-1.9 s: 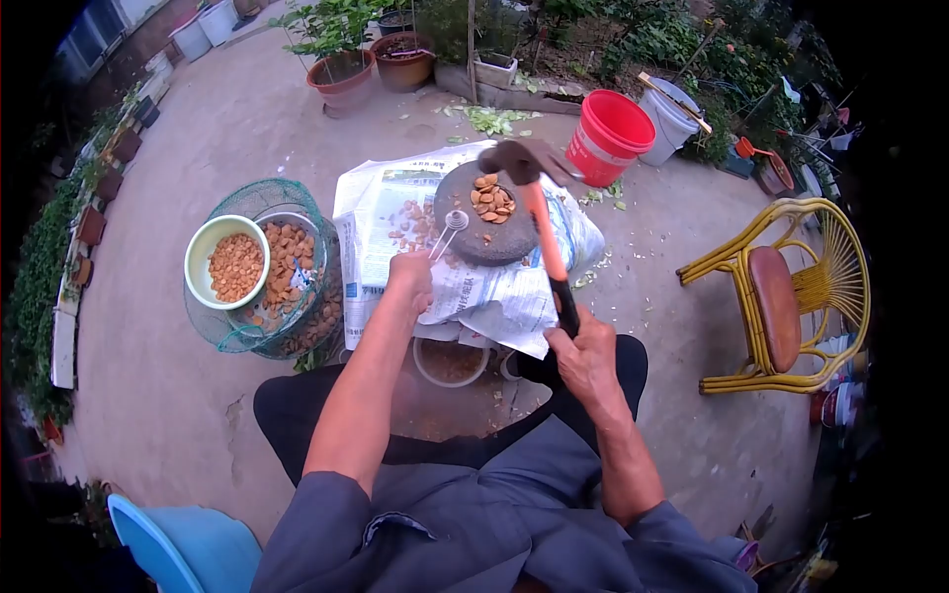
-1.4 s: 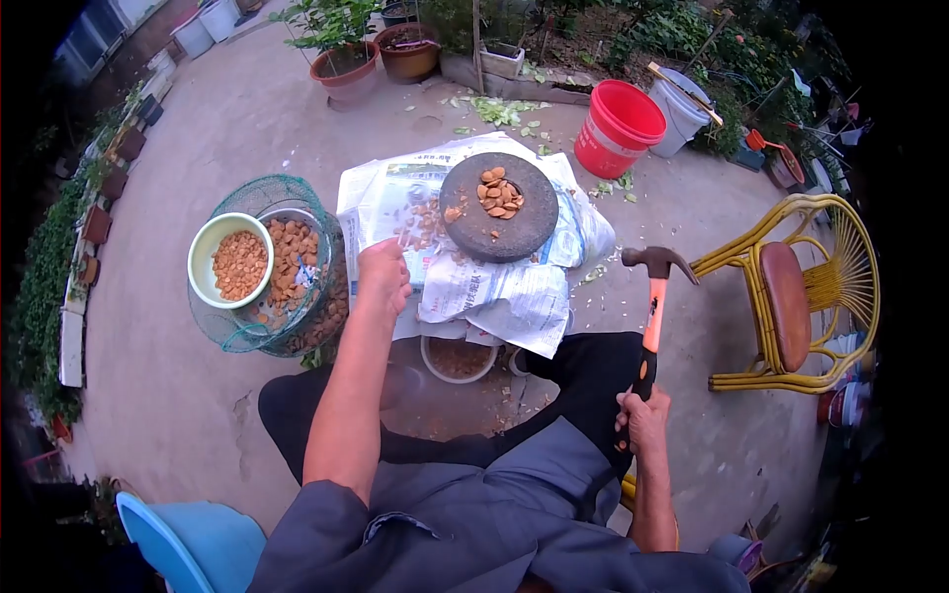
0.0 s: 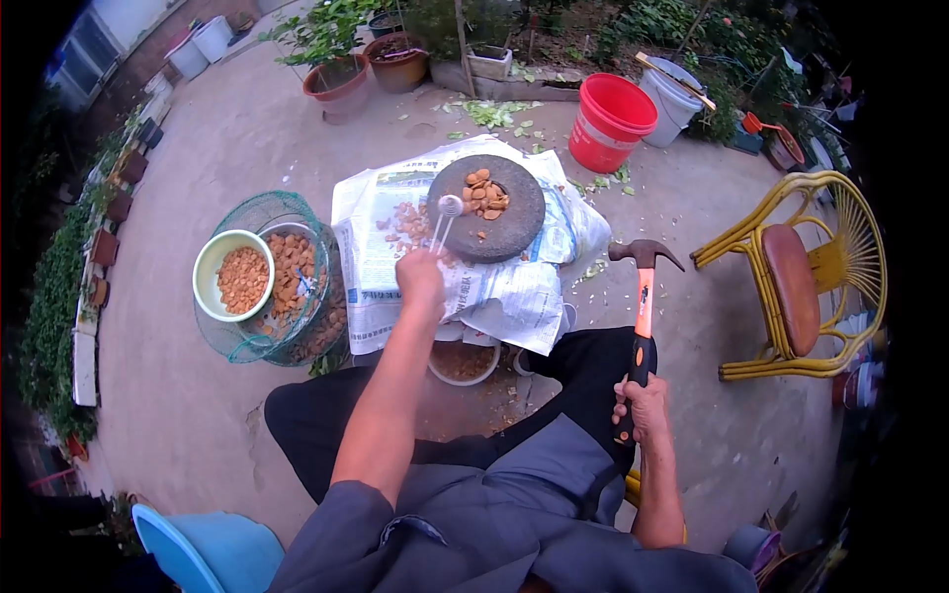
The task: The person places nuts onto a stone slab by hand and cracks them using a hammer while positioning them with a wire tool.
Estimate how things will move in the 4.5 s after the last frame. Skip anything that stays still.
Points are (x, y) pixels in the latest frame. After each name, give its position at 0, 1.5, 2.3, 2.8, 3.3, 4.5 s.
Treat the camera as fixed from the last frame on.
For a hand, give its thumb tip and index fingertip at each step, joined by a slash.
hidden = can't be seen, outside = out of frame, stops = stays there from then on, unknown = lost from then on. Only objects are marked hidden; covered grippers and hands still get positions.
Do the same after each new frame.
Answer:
claw hammer with orange and black handle: (644, 317) (555, 247) (639, 318) (641, 314) (562, 235) (642, 307)
metal wire tool with coiled head: (443, 224) (432, 235) (458, 184) (436, 207) (441, 205) (447, 189)
left hand: (436, 252)/(442, 254) (422, 260)/(430, 262) (435, 207)/(438, 212) (423, 227)/(432, 230) (426, 230)/(427, 228) (428, 213)/(427, 212)
right hand: (621, 385)/(626, 387) (560, 334)/(570, 327) (622, 390)/(624, 392) (620, 389)/(628, 391) (559, 323)/(567, 330) (622, 382)/(627, 386)

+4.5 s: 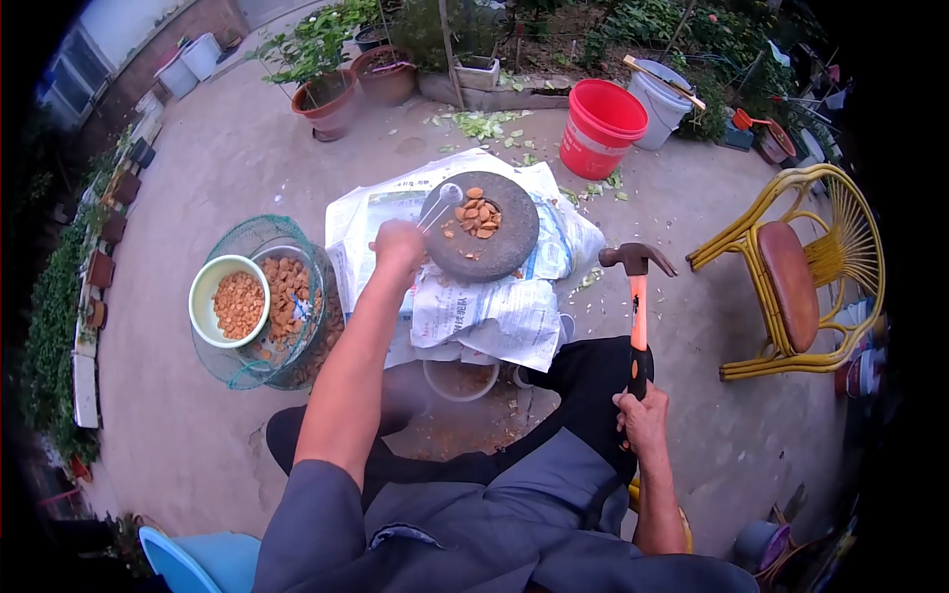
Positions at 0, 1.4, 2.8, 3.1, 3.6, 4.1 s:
claw hammer with orange and black handle: (639, 322) (587, 236) (626, 307) (617, 294) (493, 228) (638, 296)
metal wire tool with coiled head: (439, 208) (418, 233) (437, 214) (433, 219) (433, 220) (394, 235)
left hand: (421, 233)/(420, 232) (398, 251)/(409, 253) (424, 238)/(424, 238) (416, 243)/(420, 230) (412, 243)/(413, 241) (384, 260)/(386, 257)
right hand: (622, 397)/(627, 400) (589, 327)/(595, 318) (615, 380)/(618, 381) (610, 370)/(616, 375) (526, 307)/(537, 301) (620, 372)/(623, 372)

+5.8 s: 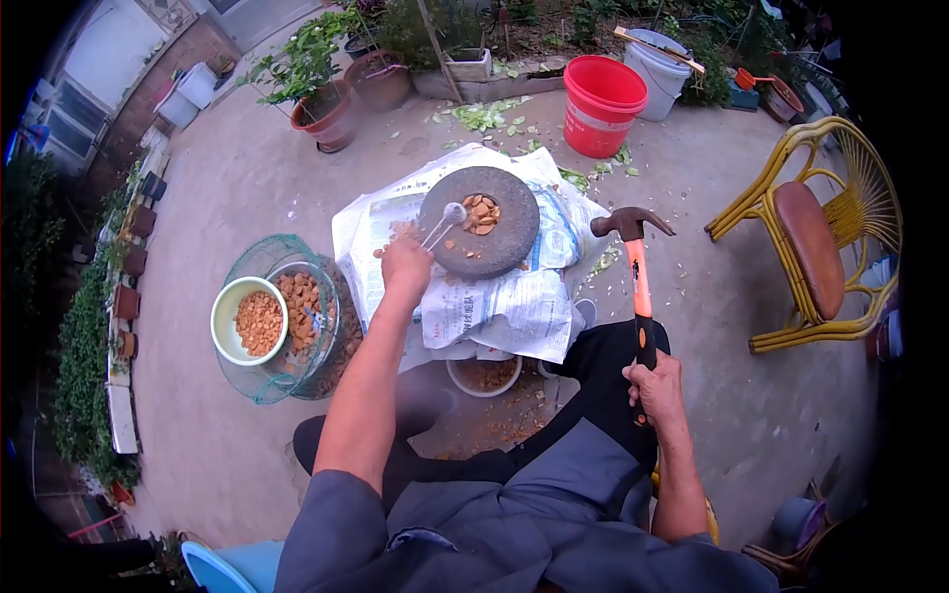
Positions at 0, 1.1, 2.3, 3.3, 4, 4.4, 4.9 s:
metal wire tool with coiled head: (442, 227) (417, 222) (396, 254) (425, 250) (414, 246) (432, 237) (411, 231)
left hand: (423, 252)/(425, 261) (410, 249)/(414, 254) (386, 272)/(393, 278) (404, 274)/(418, 271) (396, 266)/(405, 262) (413, 264)/(422, 256) (397, 262)/(404, 254)

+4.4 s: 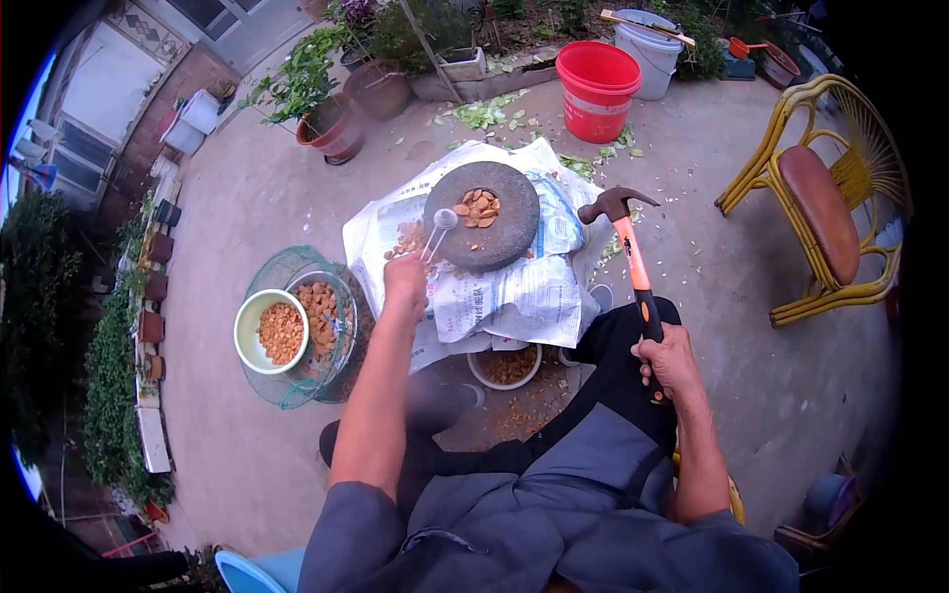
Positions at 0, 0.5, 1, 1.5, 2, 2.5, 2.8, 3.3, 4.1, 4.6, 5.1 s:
claw hammer with orange and black handle: (636, 268) (639, 267) (640, 267) (641, 268) (606, 263) (505, 213) (474, 235) (636, 267) (647, 292) (654, 288) (644, 288)
metal wire tool with coiled head: (436, 234) (416, 230) (401, 243) (433, 224) (432, 230) (436, 244) (435, 246) (397, 260) (409, 236) (426, 218) (444, 209)
left hand: (419, 262)/(428, 254) (404, 262)/(411, 253) (391, 268)/(392, 259) (417, 250)/(422, 240) (423, 262)/(434, 251) (426, 276)/(441, 276) (423, 276)/(438, 274) (388, 278)/(400, 274) (405, 260)/(414, 260) (412, 242)/(421, 242) (429, 229)/(433, 232)
right hand: (639, 348)/(644, 347) (639, 346)/(643, 347) (640, 347)/(645, 346) (641, 346)/(645, 347) (618, 346)/(624, 345) (534, 298)/(547, 293) (526, 308)/(537, 302) (631, 354)/(635, 352) (639, 372)/(646, 373) stops

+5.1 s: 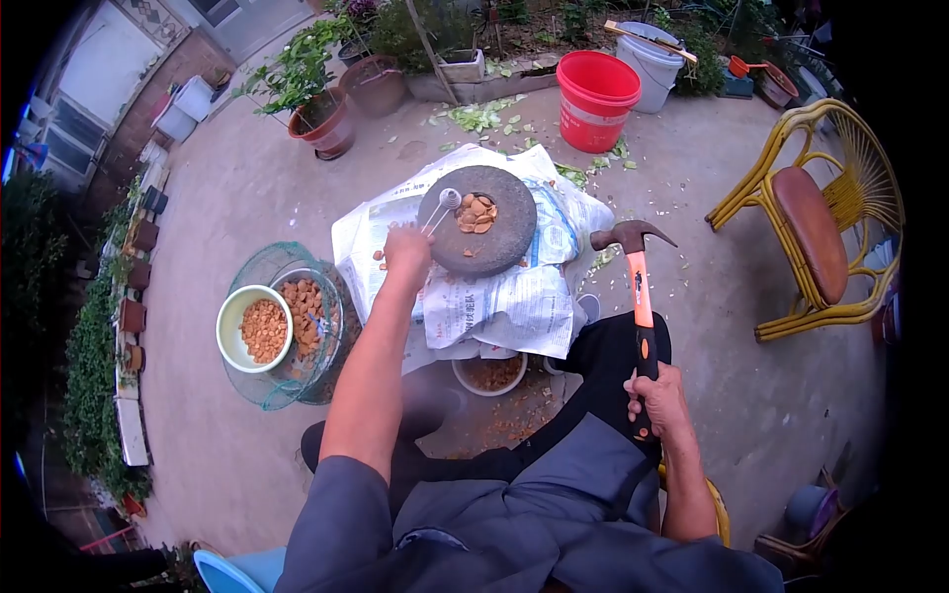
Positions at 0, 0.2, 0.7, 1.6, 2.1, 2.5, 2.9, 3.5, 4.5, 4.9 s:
claw hammer with orange and black handle: (641, 302) (643, 303) (553, 233) (461, 218) (626, 295) (640, 305) (640, 307) (621, 298) (606, 285) (611, 291)
metal wire tool with coiled head: (439, 212) (425, 219) (420, 229) (419, 230) (380, 263) (441, 219) (451, 239) (448, 242) stops
left hand: (422, 232)/(426, 235) (414, 240)/(423, 239) (408, 258)/(417, 244) (405, 251)/(415, 249) (377, 280)/(390, 281) (426, 246)/(431, 250) (435, 269)/(444, 274) (449, 271)/(452, 282) (422, 200)/(421, 198) (367, 235)/(368, 235)
right hand: (631, 383)/(638, 383) (632, 382)/(639, 384) (565, 323)/(572, 313) (509, 294)/(520, 287) (622, 379)/(625, 375) (629, 388)/(634, 390) (629, 386)/(635, 387) (616, 372)/(623, 370) (606, 353)/(611, 349) (612, 364)/(618, 360)

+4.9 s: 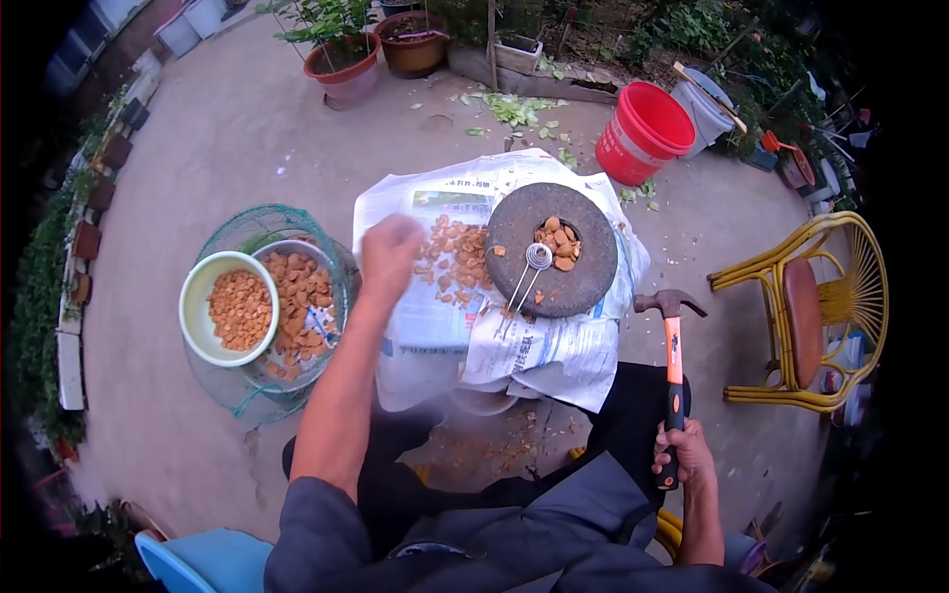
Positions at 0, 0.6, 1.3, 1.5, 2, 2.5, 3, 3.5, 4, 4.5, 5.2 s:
claw hammer with orange and black handle: (675, 368) (682, 388) (696, 398) (697, 398) (696, 397) (695, 397) (697, 399) (701, 388) (624, 331) (688, 394) (696, 398)
metal wire tool with coiled head: (526, 279) (526, 279) (513, 281) (494, 279) (520, 285) (522, 265) (492, 292) (513, 285) (510, 284) (440, 291) (569, 275)
left hand: (419, 234)/(419, 234) (301, 280)/(295, 269) (496, 318)/(500, 319) (479, 317)/(487, 321) (499, 314)/(511, 322) (509, 298)/(502, 302) (474, 325)/(482, 328) (498, 321)/(504, 322) (499, 316)/(501, 317) (428, 322)/(442, 318) (550, 305)/(562, 309)
right hand: (661, 437)/(666, 434) (663, 452)/(668, 451) (672, 458)/(676, 455) (673, 458)/(677, 455) (673, 457)/(677, 454) (672, 457)/(676, 453) (673, 458)/(678, 456) (666, 458)/(670, 457) (631, 421)/(635, 408) (662, 464)/(661, 455) (665, 463)/(673, 463)

